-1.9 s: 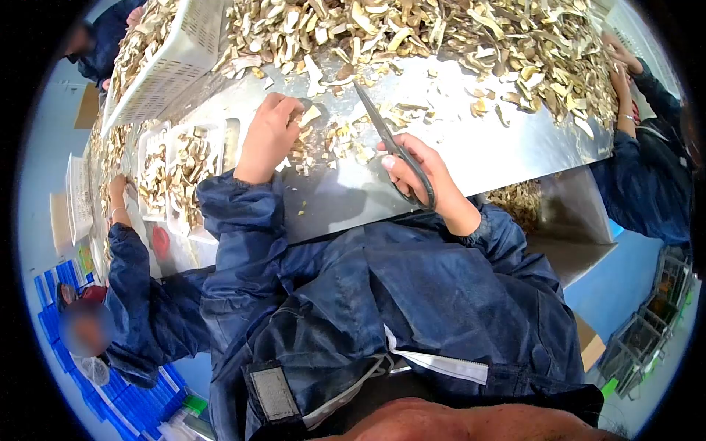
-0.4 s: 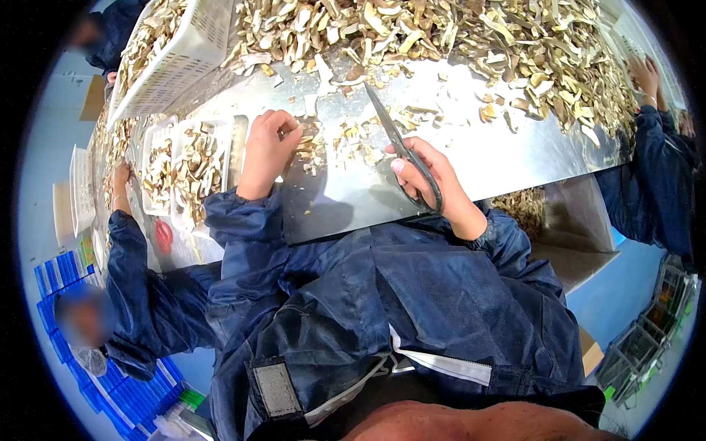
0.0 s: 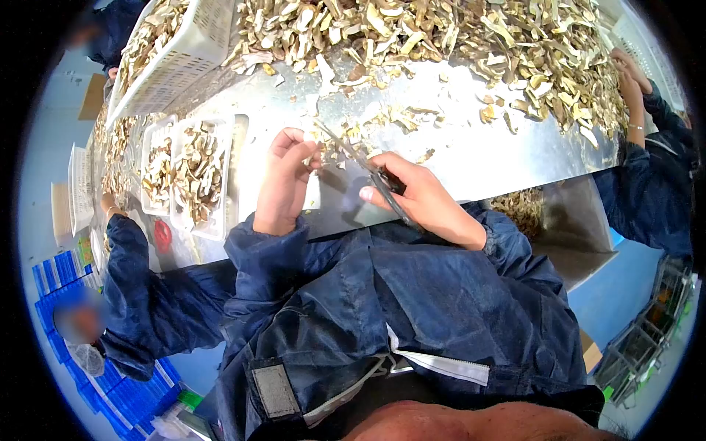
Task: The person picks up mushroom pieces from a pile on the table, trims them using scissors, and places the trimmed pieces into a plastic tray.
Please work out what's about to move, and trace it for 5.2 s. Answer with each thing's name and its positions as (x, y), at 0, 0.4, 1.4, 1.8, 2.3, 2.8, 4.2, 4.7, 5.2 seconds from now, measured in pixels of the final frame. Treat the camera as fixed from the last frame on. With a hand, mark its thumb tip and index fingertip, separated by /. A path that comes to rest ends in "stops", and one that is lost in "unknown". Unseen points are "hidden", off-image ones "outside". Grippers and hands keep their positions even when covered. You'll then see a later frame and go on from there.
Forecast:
black-handled scissors: (373, 173) (363, 188) (351, 180) (357, 173) (351, 171) (348, 171) (352, 174) (348, 172) (359, 152)
small pale mushroom piece: (312, 138) (308, 160) (302, 170) (310, 166) (313, 172) (310, 176) stops
left hand: (311, 143)/(305, 141) (314, 160)/(307, 159) (299, 173)/(301, 168) (297, 166)/(305, 166) (301, 173)/(304, 167) stops
right hand: (363, 195)/(372, 172) (352, 209)/(360, 186) (345, 200)/(354, 190) (352, 183)/(351, 181) (348, 181)/(348, 182) (344, 180)/(346, 180) (348, 184)/(349, 183) (342, 183)/(344, 181) (347, 163)/(348, 150)

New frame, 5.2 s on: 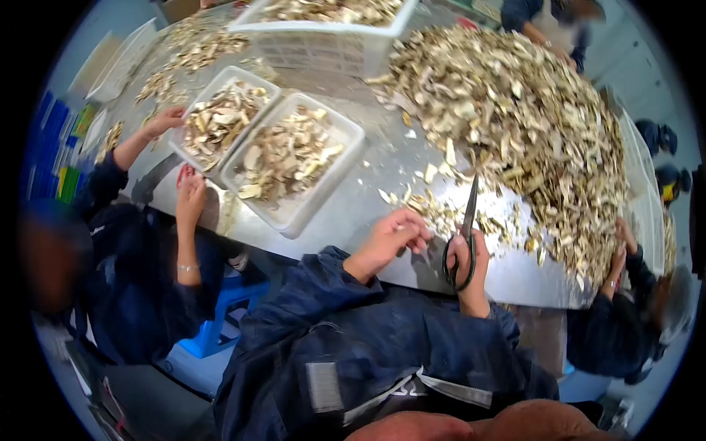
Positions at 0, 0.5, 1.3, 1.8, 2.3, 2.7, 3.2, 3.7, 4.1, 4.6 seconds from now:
black-handled scissors: (466, 234) (479, 231) (478, 230) (474, 228) (466, 244) (471, 253) (466, 257) (463, 244) stops
long cream mushroom slice: hidden (442, 173) (436, 156) (432, 146) (444, 176) (463, 201) (448, 211) (411, 214) hidden hidden
left hand: (416, 225)/(422, 224) (420, 175)/(418, 168) (432, 169)/(428, 163) (433, 152)/(432, 136) (440, 178)/(435, 172) (456, 201)/(451, 199) (448, 219)/(442, 213) (402, 195)/(405, 186) (307, 140)/(312, 128) (277, 207)/(267, 182)
right hand: (456, 237)/(454, 227) (471, 238)/(468, 227) (471, 233)/(466, 224) (469, 229)/(464, 221) (453, 254)/(458, 243) (461, 262)/(465, 251) (457, 264)/(455, 256) (458, 249)/(452, 245) stops

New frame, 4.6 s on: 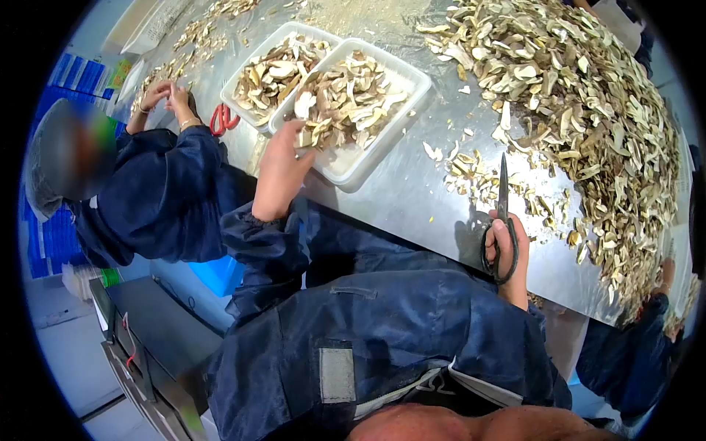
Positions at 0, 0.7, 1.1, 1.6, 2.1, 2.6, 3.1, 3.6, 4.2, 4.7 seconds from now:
black-handled scissors: (502, 217) (497, 233) (492, 238) (489, 236) (488, 240) (516, 234) (536, 232) (535, 234) (518, 241) (533, 230)
broad white mushroom slice: (303, 106) (439, 151) (473, 177) (465, 180) (470, 187) (423, 139) hidden hidden hidden hidden
short white mushroom piece: (501, 135) (501, 135) (501, 135) (501, 135) (501, 135) (501, 135) (501, 135) (508, 132) (497, 175) (488, 152)
left hand: (310, 149)/(301, 123) (433, 153)/(442, 150) (470, 179)/(466, 162) (473, 181)/(466, 173) (468, 186)/(464, 179) (417, 130)/(418, 124) (506, 116)/(520, 115) (514, 143)/(506, 138) (508, 181)/(505, 176) (494, 159)/(498, 156)
right hand: (497, 220)/(490, 214) (485, 245)/(487, 233) (482, 250)/(485, 234) (475, 245)/(484, 228) (476, 247)/(482, 234) (502, 240)/(509, 227) (529, 239)/(524, 226) (530, 241)/(523, 225) (508, 253)/(510, 235) (530, 232)/(521, 225)

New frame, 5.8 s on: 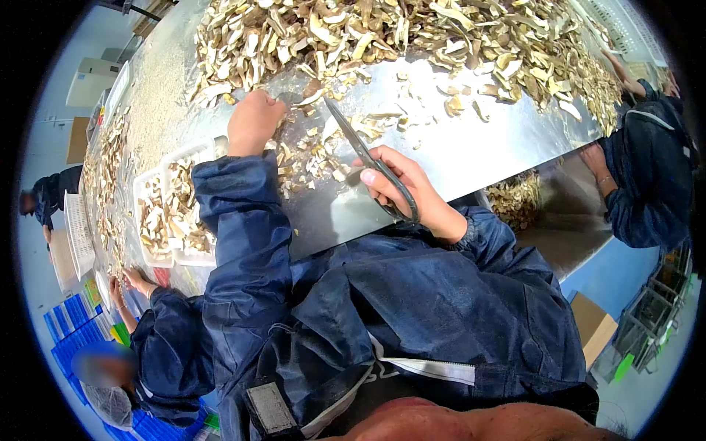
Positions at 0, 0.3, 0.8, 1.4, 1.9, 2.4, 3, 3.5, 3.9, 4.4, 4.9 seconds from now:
black-handled scissors: (371, 163) (374, 158) (379, 153) (381, 152) (381, 152) (381, 129) (352, 143) (345, 149) (360, 139) (379, 128) (369, 132)
yellow mushroom slice: hidden hidden hidden (271, 93) (296, 117) (327, 147) (327, 188) (318, 182) (327, 170) (274, 157) hidden
left hand: (280, 104)/(269, 109) (249, 92)/(261, 90) (316, 90)/(304, 92) (255, 84)/(278, 77) (311, 88)/(309, 90) (327, 121)/(342, 125) (305, 173)/(325, 162) (306, 173)/(320, 158) (318, 174)/(322, 159) (250, 134)/(272, 135) (315, 103)/(305, 101)
right hand: (364, 172)/(355, 167) (370, 168)/(360, 164) (378, 162)/(363, 162) (381, 160)/(364, 161) (381, 160)/(365, 161) (360, 160)/(366, 129) (327, 175)/(338, 139) (321, 182)/(330, 143) (330, 170)/(342, 134) (360, 143)/(363, 123) (349, 155)/(353, 131)

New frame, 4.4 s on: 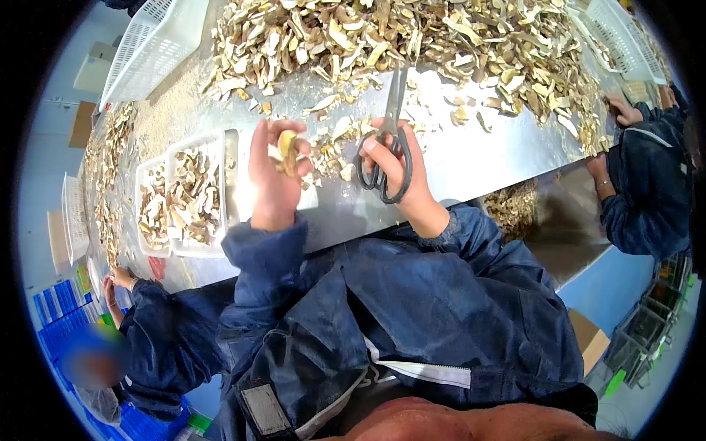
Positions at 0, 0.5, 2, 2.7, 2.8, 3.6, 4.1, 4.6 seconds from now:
black-handled scissors: (389, 130) (380, 133) (319, 193) (329, 187) (331, 185) (339, 176) stops
yellow mushroom slice: (288, 149) hidden (271, 186) (254, 191) (231, 196) hidden hidden hidden
thin white mushroom slice: hidden hidden (267, 162) (243, 166) (221, 178) hidden hidden hidden
left hand: (266, 125)/(287, 128) (328, 104)/(319, 101) (257, 164)/(260, 162) (240, 173)/(245, 166) (217, 184)/(221, 174) (135, 235)/(139, 217) (143, 227)/(140, 215) (190, 203)/(172, 182)
right hand: (371, 142)/(374, 124) (360, 153)/(365, 132) (305, 210)/(315, 183) (314, 204)/(322, 186) (317, 201)/(322, 184) (330, 188)/(329, 178) stops

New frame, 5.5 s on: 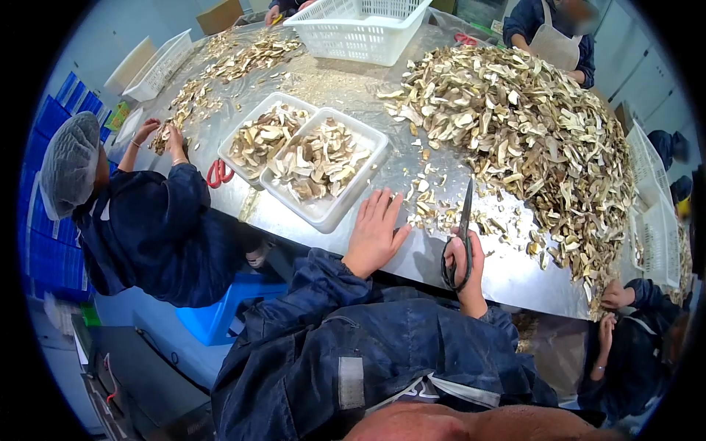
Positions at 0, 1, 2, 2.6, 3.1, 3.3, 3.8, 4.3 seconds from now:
black-handled scissors: (463, 235) (462, 236) (467, 237) (467, 232) (463, 234) (448, 217) (443, 197) (446, 192)
left hand: (408, 228)/(399, 196) (386, 226)/(387, 216) (408, 225)/(401, 198) (426, 227)/(418, 194) (420, 205)/(423, 195) (400, 189)/(406, 185) (418, 125)/(418, 108) (418, 131)/(417, 128)
right hand: (456, 239)/(452, 232) (454, 239)/(451, 235) (463, 241)/(456, 234) (460, 237)/(455, 231) (457, 235)/(453, 230) (446, 217)/(434, 215) (440, 194)/(432, 191) (444, 194)/(434, 191)

